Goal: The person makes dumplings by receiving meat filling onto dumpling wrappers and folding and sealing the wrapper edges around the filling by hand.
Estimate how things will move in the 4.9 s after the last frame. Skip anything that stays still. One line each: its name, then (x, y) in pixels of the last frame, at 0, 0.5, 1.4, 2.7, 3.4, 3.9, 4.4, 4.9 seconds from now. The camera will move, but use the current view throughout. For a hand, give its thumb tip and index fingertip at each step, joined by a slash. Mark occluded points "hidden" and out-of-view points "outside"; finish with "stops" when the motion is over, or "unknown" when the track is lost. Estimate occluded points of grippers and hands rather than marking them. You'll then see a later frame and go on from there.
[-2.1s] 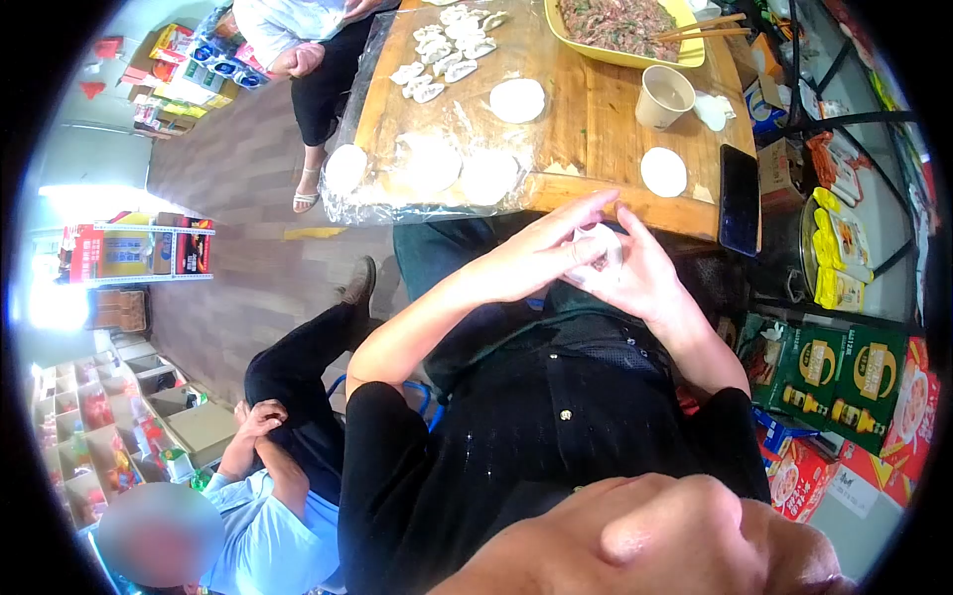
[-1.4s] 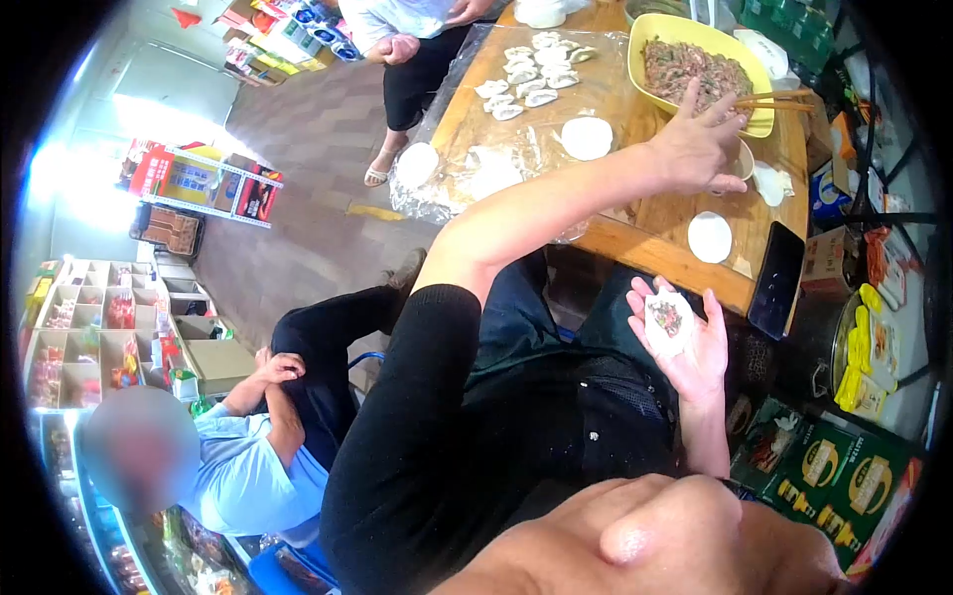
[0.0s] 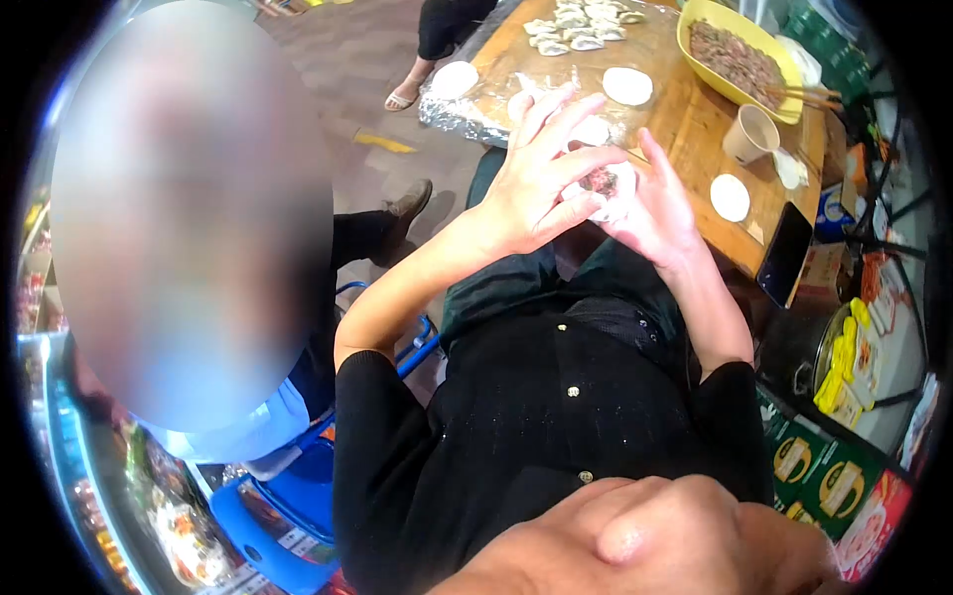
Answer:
hand-folded meat dumpling: (602, 187) (625, 188) (657, 189) (744, 216) (734, 210) (718, 205) (698, 193) (686, 194)
left hand: (603, 200)/(617, 157) (612, 215)/(622, 155) (635, 267)/(647, 214) (749, 223)/(761, 199) (691, 212)/(717, 214) (692, 222)/(699, 210) (691, 184)/(688, 175) (686, 190)/(687, 177)
right hand: (644, 134)/(584, 137) (674, 144)/(602, 146) (677, 145)/(622, 141) (774, 201)/(743, 175) (775, 194)/(738, 165) (754, 191)/(725, 162) (688, 203)/(682, 164) (694, 204)/(691, 173)

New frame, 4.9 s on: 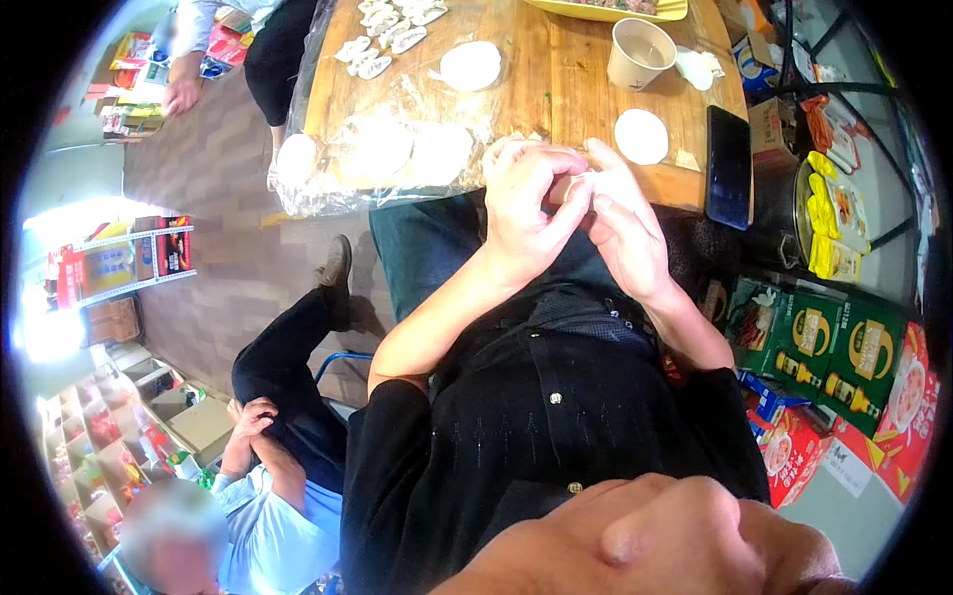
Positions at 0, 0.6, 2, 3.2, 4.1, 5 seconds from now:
hand-folded meat dumpling: (585, 186) (606, 213) (516, 241) (436, 251) (424, 225) (418, 231)
left hand: (583, 183)/(577, 170) (601, 223)/(598, 203) (503, 257)/(457, 191) (447, 254)/(429, 238) (408, 235)/(409, 211) (415, 233)/(418, 225)
right hand: (600, 197)/(583, 149) (596, 227)/(596, 153) (535, 217)/(517, 213) (458, 239)/(449, 227) (454, 234)/(453, 171) (434, 236)/(417, 181)

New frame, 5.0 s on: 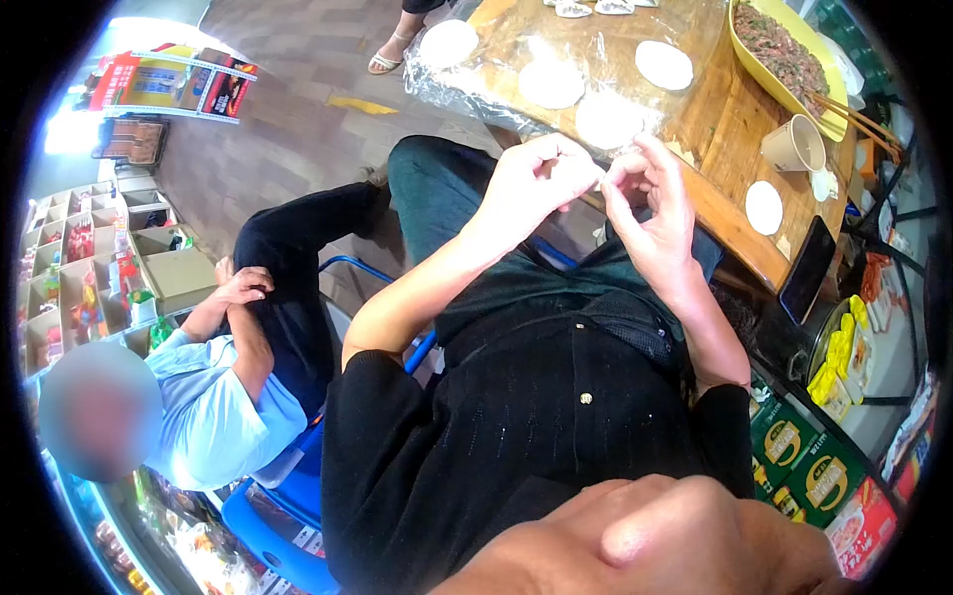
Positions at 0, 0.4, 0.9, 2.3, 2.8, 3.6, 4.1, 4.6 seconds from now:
hand-folded meat dumpling: (593, 176) (590, 181) (584, 176) (568, 175) (563, 192) (564, 202) (566, 177) (572, 158)
left hand: (589, 175)/(589, 170) (586, 184)/(589, 171) (578, 185)/(576, 169) (564, 181)/(560, 168) (559, 189)/(559, 174) (557, 198)/(560, 180) (550, 175)/(547, 167) (555, 160)/(565, 130)
right hand: (605, 189)/(628, 133) (599, 189)/(622, 136) (592, 183)/(623, 126) (575, 185)/(599, 128) (568, 209)/(572, 156) (572, 199)/(573, 154) (571, 191)/(557, 151) (581, 175)/(579, 145)

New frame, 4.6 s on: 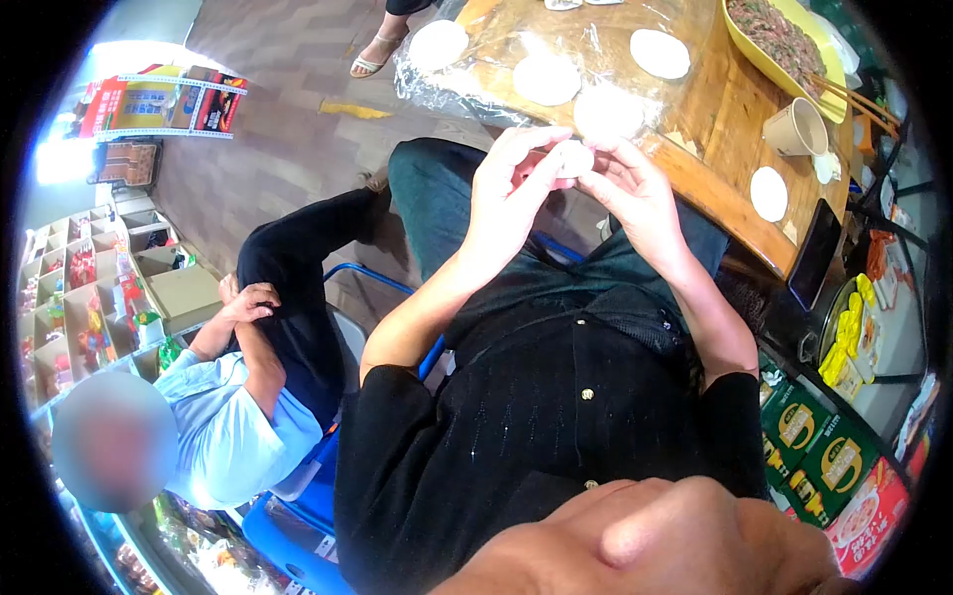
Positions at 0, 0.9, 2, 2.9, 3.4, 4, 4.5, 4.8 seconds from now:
hand-folded meat dumpling: (573, 158) (584, 109) outside stops
left hand: (556, 161)/(564, 129) (602, 123)/(611, 95) outside (628, 12)/(620, 4) outside outside outside outside
right hand: (584, 174)/(580, 143) (655, 177)/(655, 150) (607, 230)/(602, 212) (578, 242)/(570, 229) (592, 230)/(589, 215) (600, 228)/(596, 211) stops

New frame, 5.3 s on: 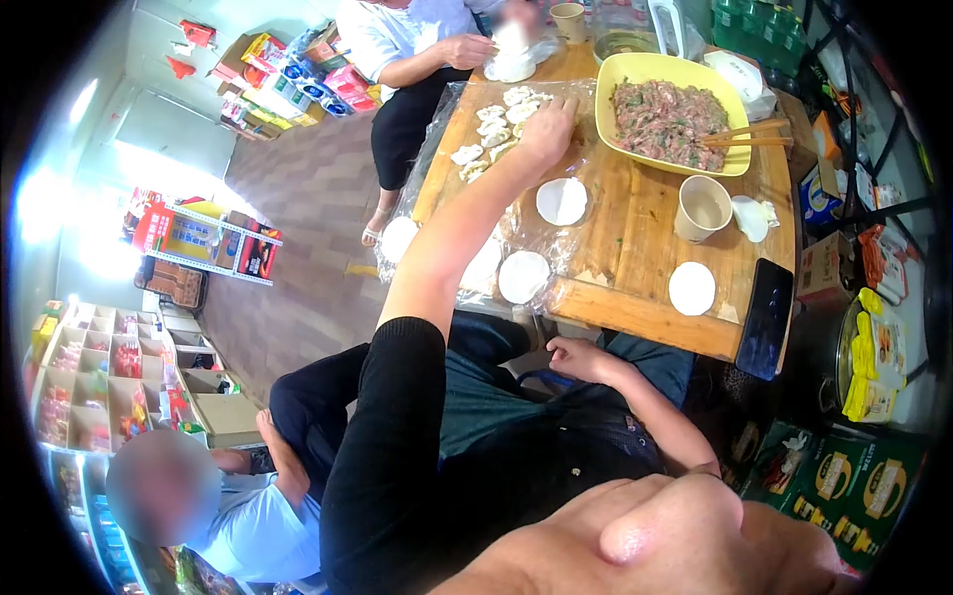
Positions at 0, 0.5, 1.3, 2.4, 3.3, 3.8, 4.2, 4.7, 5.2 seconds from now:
round white dumpling wrapper: (524, 277) (524, 277) (524, 277) (525, 291) (535, 388) (545, 407) (547, 399) (560, 403) (558, 399)
pair of wooden chopsticks: (748, 135) (748, 135) (748, 135) (748, 135) (748, 135) (741, 139) (753, 107) (749, 126) (730, 120)
left hand: (568, 127)/(573, 106) (513, 193)/(510, 189) (505, 277)/(502, 261) (510, 293)/(509, 286) (513, 374)/(558, 363) (532, 394)/(572, 385) (537, 394)/(569, 385) (540, 397)/(572, 389) unknown
right hand: (552, 366)/(551, 351) (547, 364)/(542, 355) (530, 274)/(528, 254) (518, 297)/(512, 267) (649, 281)/(648, 277) (723, 115)/(720, 110) (743, 92)/(734, 87) (739, 110)/(732, 106) (741, 102)/(731, 96)

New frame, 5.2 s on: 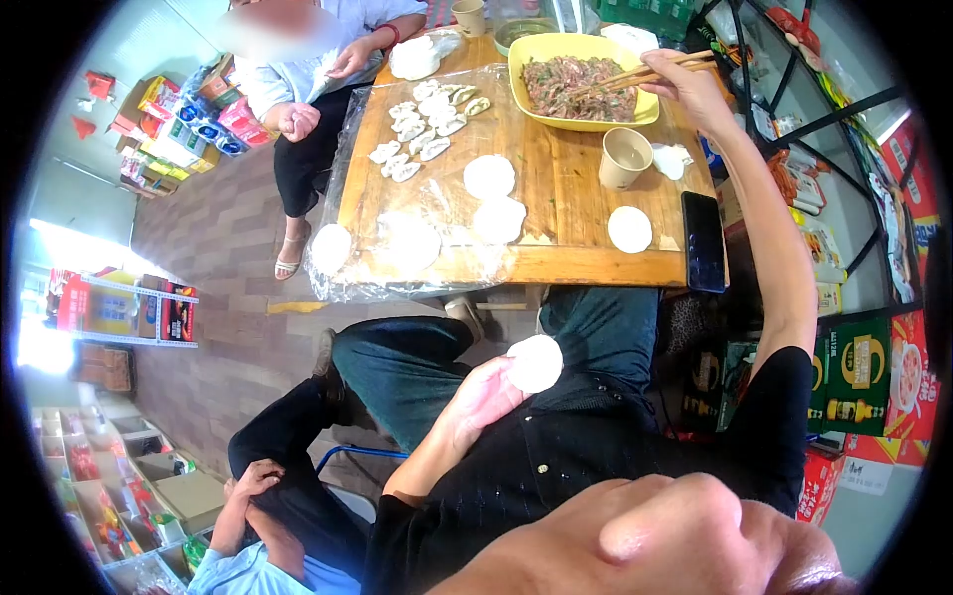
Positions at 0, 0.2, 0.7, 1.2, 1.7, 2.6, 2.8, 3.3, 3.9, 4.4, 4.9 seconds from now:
round white dumpling wrapper: (534, 363) (533, 362) (535, 355) (519, 294) (502, 318) (503, 321) (516, 320) (564, 260) (555, 242) (549, 229) (501, 245)
pair of wooden chopsticks: (643, 73) (646, 78) (638, 73) (590, 226) (581, 265) (593, 226) (637, 106) (612, 70) (606, 59) (609, 63) (595, 207)
right hand: (651, 57)/(639, 55) (642, 67)/(634, 66) (641, 59)/(630, 59) (663, 178)/(632, 171) (666, 204)/(637, 188) (659, 154)/(635, 157) (694, 81)/(672, 71) (613, 70)/(605, 69) (621, 60)/(611, 62) (644, 59)/(632, 58) (698, 196)/(677, 182)

